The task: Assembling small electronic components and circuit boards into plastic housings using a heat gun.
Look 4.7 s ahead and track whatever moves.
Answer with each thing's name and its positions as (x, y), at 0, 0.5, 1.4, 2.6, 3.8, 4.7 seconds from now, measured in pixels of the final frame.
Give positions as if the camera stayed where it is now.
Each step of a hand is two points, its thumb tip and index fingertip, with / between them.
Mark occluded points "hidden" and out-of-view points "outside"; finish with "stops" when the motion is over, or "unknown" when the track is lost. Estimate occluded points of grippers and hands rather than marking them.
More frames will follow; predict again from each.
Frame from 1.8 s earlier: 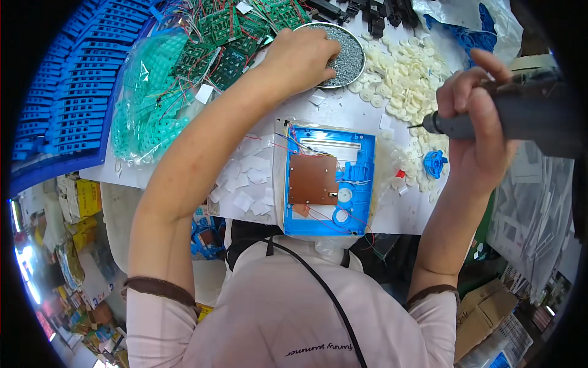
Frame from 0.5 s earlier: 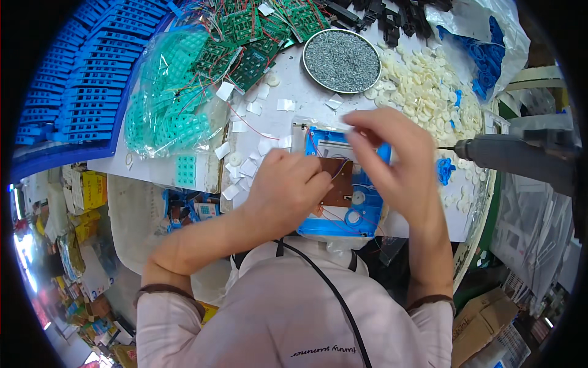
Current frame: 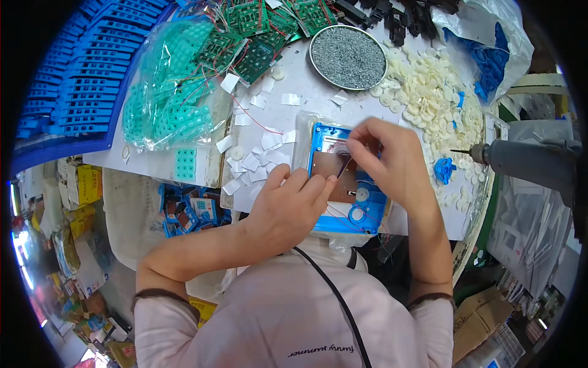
long black plastic component: hidden hidden hidden (458, 57) (360, 171) (361, 164)
left hand: (318, 208)/(328, 184) (344, 156)/(347, 150) (340, 159)/(343, 154) (327, 158)/(328, 147) (334, 156)/(338, 150) (333, 152)/(332, 145)
right hand: (352, 146)/(357, 143) (361, 157)/(363, 149) (367, 180)/(372, 135) (465, 62)/(475, 50) (369, 188)/(371, 155) (367, 172)/(368, 149)

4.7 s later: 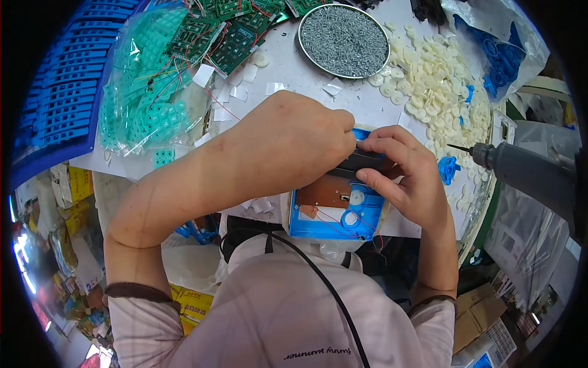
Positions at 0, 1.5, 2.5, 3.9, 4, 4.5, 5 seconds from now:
grey electric screwdriver: (537, 175) (537, 175) (541, 179) (482, 204) (477, 200) (444, 203) (548, 138)
long black plastic component: (356, 164) (334, 162) (341, 155) (345, 158) (344, 157) (342, 159) (351, 134)
left hand: (325, 153)/(324, 145) (334, 136)/(322, 132) (360, 54)/(352, 50) (324, 175)/(331, 142) (324, 175)/(331, 142) (325, 175)/(324, 152) (335, 155)/(327, 123)
right hand: (364, 175)/(366, 148) (359, 172)/(349, 145) unknown

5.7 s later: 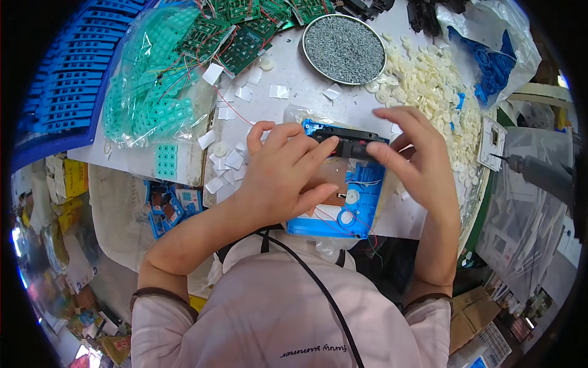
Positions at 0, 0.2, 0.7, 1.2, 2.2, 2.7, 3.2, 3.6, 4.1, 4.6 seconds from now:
grey electric screwdriver: (553, 179) (553, 179) (553, 179) (512, 122) (495, 234) (506, 188) (472, 161) (544, 161) (545, 205) (545, 205)
blue plastic housing with circuit board: (340, 182) (340, 182) (340, 182) (340, 182) (340, 182) (340, 182) (340, 182) (346, 193) (150, 229) (164, 219)
long black plastic component: (349, 144) (347, 146) (343, 145) (343, 145) (343, 145) (363, 149) (362, 149) hidden hidden hidden
left hand: (326, 188)/(333, 140) (325, 185)/(336, 140) (341, 83)/(337, 76) (343, 39)/(331, 40) (360, 193)/(351, 181) (345, 166)/(355, 144) (345, 165)/(356, 143) (323, 202)/(339, 172) (139, 227)/(136, 221) (154, 210)/(152, 202)
right hand: (371, 157)/(374, 125) (368, 162)/(365, 138) (476, 149)/(459, 83) (456, 120)/(446, 45) (457, 266)/(482, 193) (452, 168)/(474, 121) (392, 130)/(411, 115) (540, 173)/(534, 86) (460, 56)/(456, 48) (444, 34)/(449, 33)

